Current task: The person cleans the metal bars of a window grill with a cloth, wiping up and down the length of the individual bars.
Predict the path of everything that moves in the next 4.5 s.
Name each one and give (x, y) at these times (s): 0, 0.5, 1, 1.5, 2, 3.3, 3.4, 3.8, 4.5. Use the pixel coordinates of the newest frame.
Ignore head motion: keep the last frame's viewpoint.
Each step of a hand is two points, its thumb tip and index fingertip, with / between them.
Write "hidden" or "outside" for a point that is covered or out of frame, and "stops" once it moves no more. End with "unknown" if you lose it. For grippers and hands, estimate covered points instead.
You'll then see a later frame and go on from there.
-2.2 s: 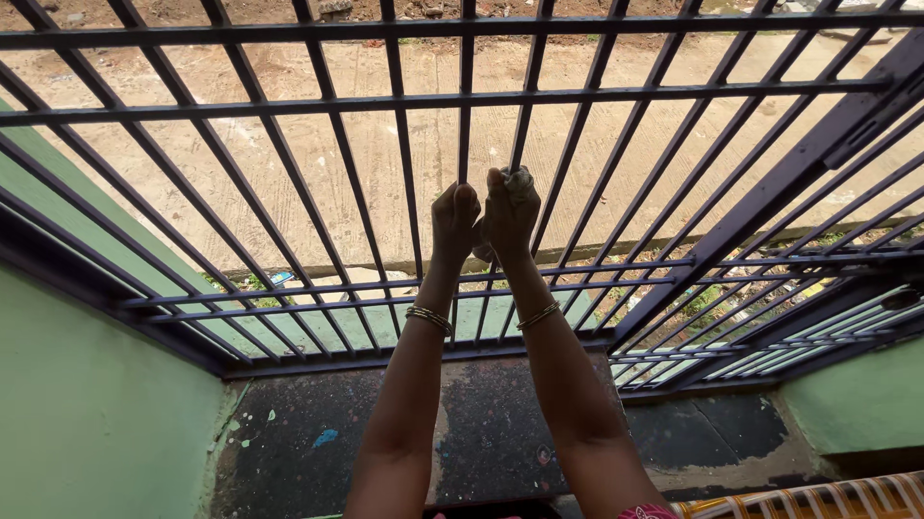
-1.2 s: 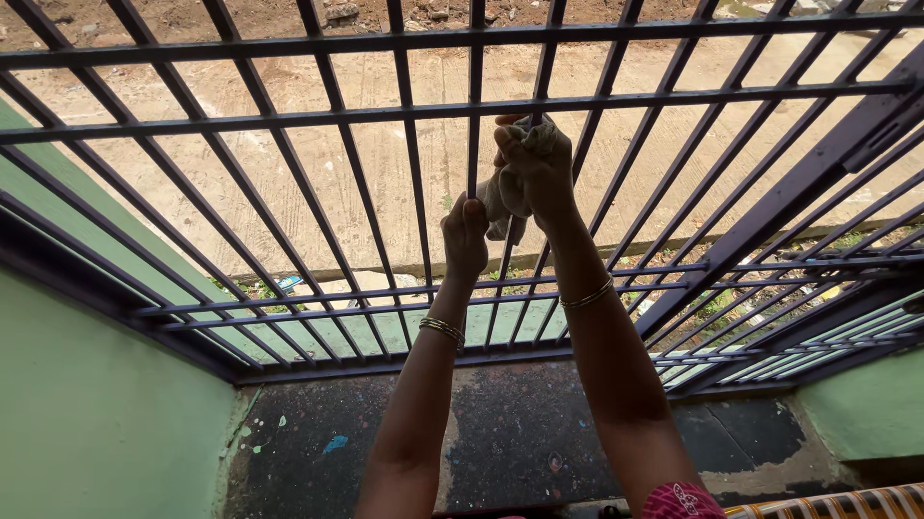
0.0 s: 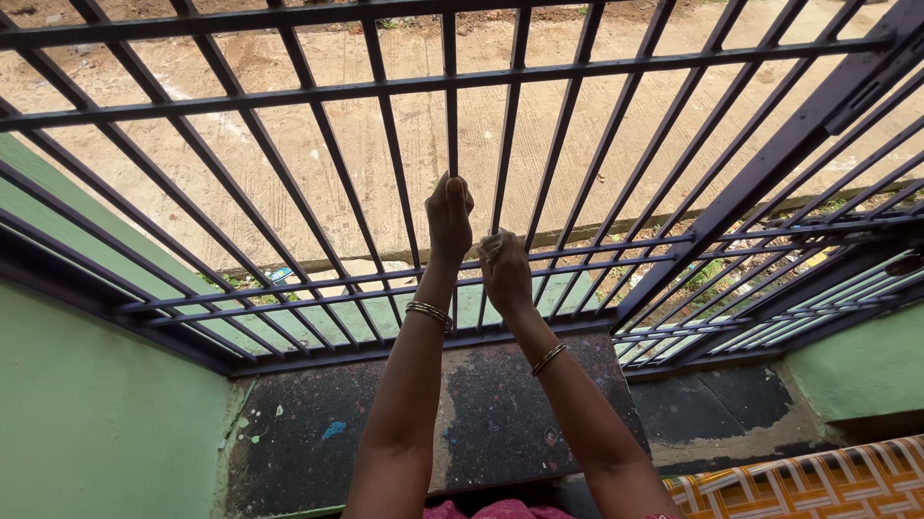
grey cleaning cloth: (494, 247) (503, 170) (492, 206) (489, 244) (487, 250) (488, 226) (497, 187) (492, 169) (487, 205)
right hand: (478, 248)/(493, 237) (489, 156)/(487, 142) (488, 187)/(481, 194) (473, 245)/(483, 242) (477, 248)/(491, 236) (476, 224)/(482, 221) (484, 181)/(485, 180) (527, 103)/(508, 138) (484, 202)/(483, 205)

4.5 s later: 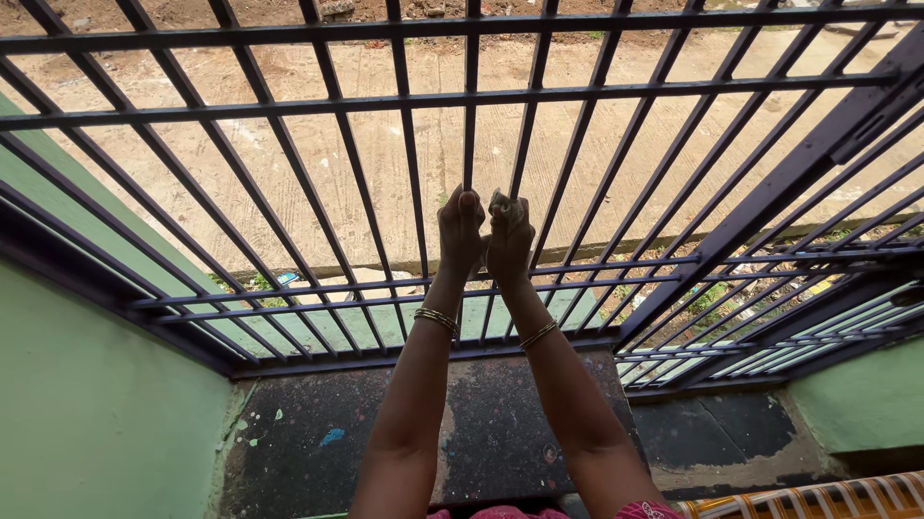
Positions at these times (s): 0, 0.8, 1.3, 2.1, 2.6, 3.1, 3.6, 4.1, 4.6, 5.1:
grey cleaning cloth: (501, 209) (498, 238) (443, 182) (465, 201) (456, 187) (471, 231) (443, 253) (453, 262) stops
left hand: (466, 191)/(477, 211) (442, 224)/(432, 197) (425, 204)/(440, 204) (430, 209)/(443, 214) (426, 204)/(441, 210) stops
right hand: (498, 206)/(496, 208) (502, 220)/(509, 214) (461, 162)/(464, 162) (460, 194)/(466, 191) (480, 146)/(467, 164) (466, 223)/(469, 219) (433, 261)/(458, 236) (451, 268)/(449, 246) (456, 268)/(465, 248) (441, 259)/(453, 261)

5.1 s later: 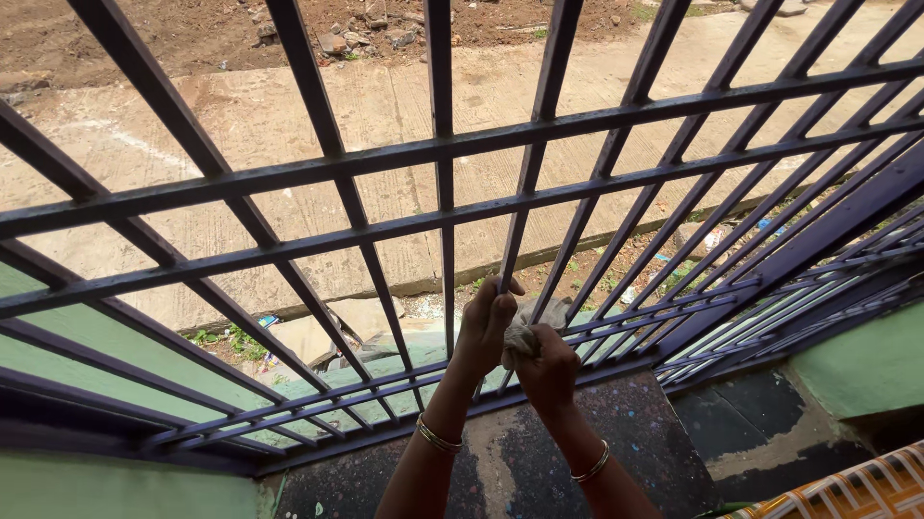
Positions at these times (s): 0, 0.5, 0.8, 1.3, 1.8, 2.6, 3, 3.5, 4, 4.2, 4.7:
grey cleaning cloth: (525, 333) (517, 256) (503, 264) (496, 235) (488, 325) (482, 263) (491, 307) (470, 330) (481, 352) (467, 356) (467, 343)
left hand: (509, 294)/(519, 293) (478, 318)/(494, 276) (481, 363)/(462, 292) (540, 286)/(519, 246) (519, 363)/(494, 321) (517, 347)/(497, 296) (490, 350)/(484, 326) (485, 365)/(471, 332) (467, 371)/(469, 340) (438, 368)/(440, 348) (429, 377)/(415, 346)
right hand: (514, 337)/(528, 338) (499, 268)/(529, 235) (483, 311)/(490, 270) (520, 267)/(572, 193) (502, 319)/(517, 272) (498, 244)/(510, 195) (518, 246)/(494, 223) (472, 335)/(478, 312) (493, 355)/(499, 345) (489, 361)/(501, 348) (494, 353)/(509, 350)

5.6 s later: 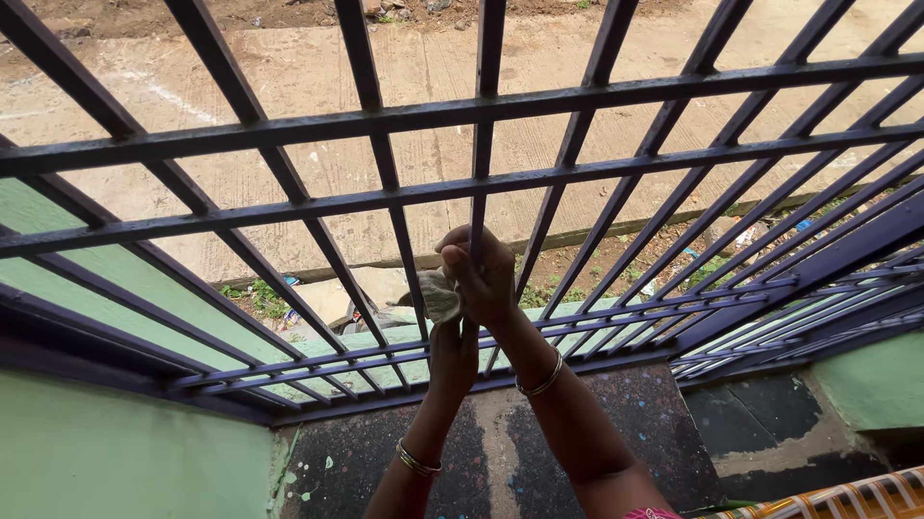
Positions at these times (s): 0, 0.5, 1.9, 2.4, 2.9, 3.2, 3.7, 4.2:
grey cleaning cloth: (440, 296) (442, 320) (495, 348) (530, 327) (618, 309) (598, 335) (690, 301) (612, 342)
left hand: (474, 313)/(476, 309) (466, 330)/(464, 305) (466, 374)/(459, 331) (502, 363)/(498, 332) (532, 339)/(512, 321) (530, 340)/(514, 323) stops
right hand: (452, 252)/(444, 249) (446, 297)/(452, 295) (521, 366)/(509, 343) (509, 368)/(517, 336) (620, 331)/(623, 313) (593, 342)/(606, 326) (699, 307)/(707, 300) (599, 347)/(615, 334)

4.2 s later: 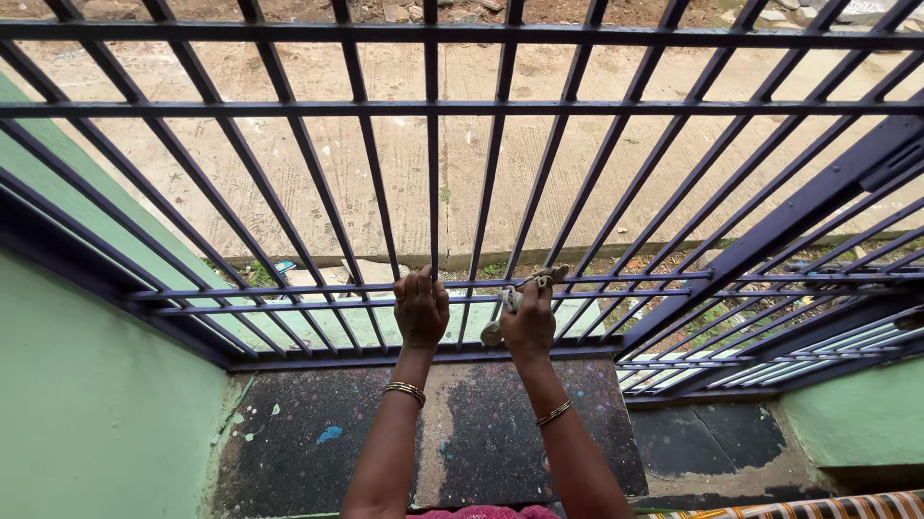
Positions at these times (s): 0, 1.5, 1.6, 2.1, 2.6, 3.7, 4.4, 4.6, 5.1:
grey cleaning cloth: (520, 297) (457, 300) (485, 291) (513, 277) (466, 261) (461, 262) (455, 288) (442, 250) (420, 179)
left hand: (436, 281)/(429, 265) (432, 285)/(428, 261) (432, 285)/(430, 262) (423, 284)/(421, 262) (440, 285)/(430, 265) (427, 286)/(426, 263) (448, 323)/(432, 304) (414, 282)/(404, 270) (427, 274)/(420, 254)
right hand: (508, 301)/(523, 289) (470, 298)/(468, 290) (499, 298)/(498, 291) (525, 268)/(521, 254) (461, 258)/(469, 251) (465, 243)/(467, 236) (455, 295)/(469, 284) (452, 252)/(467, 234) (414, 190)/(422, 182)

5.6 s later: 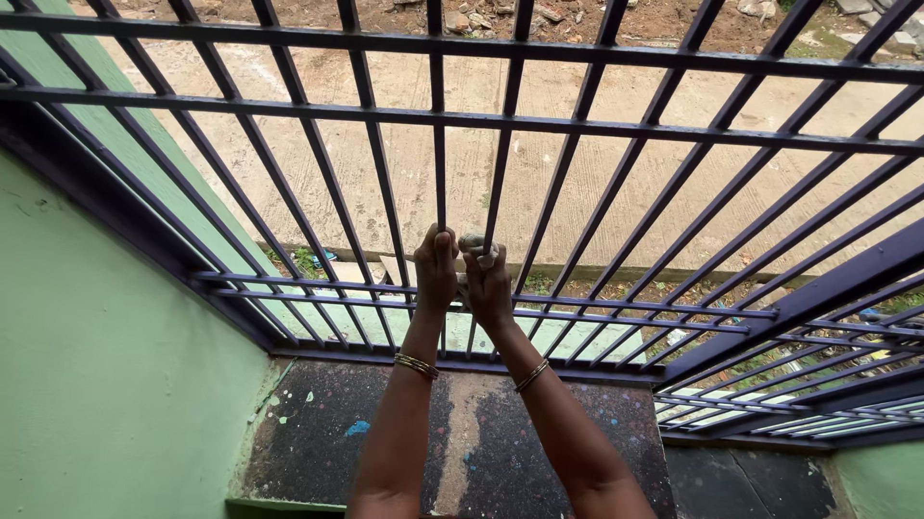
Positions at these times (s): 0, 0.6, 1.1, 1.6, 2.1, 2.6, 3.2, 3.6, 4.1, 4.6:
grey cleaning cloth: (478, 252) (469, 197) (469, 221) (471, 238) (466, 232) (479, 202) (472, 261) (461, 282) (478, 290) (456, 289)
right hand: (469, 254)/(480, 243) (473, 173)/(477, 179) (468, 215)/(471, 214) (471, 235)/(478, 233) (468, 219)/(474, 216) (502, 176)/(493, 184) (466, 267)/(487, 262) (463, 302)/(467, 290) (492, 297)/(502, 285) (447, 294)/(477, 277)

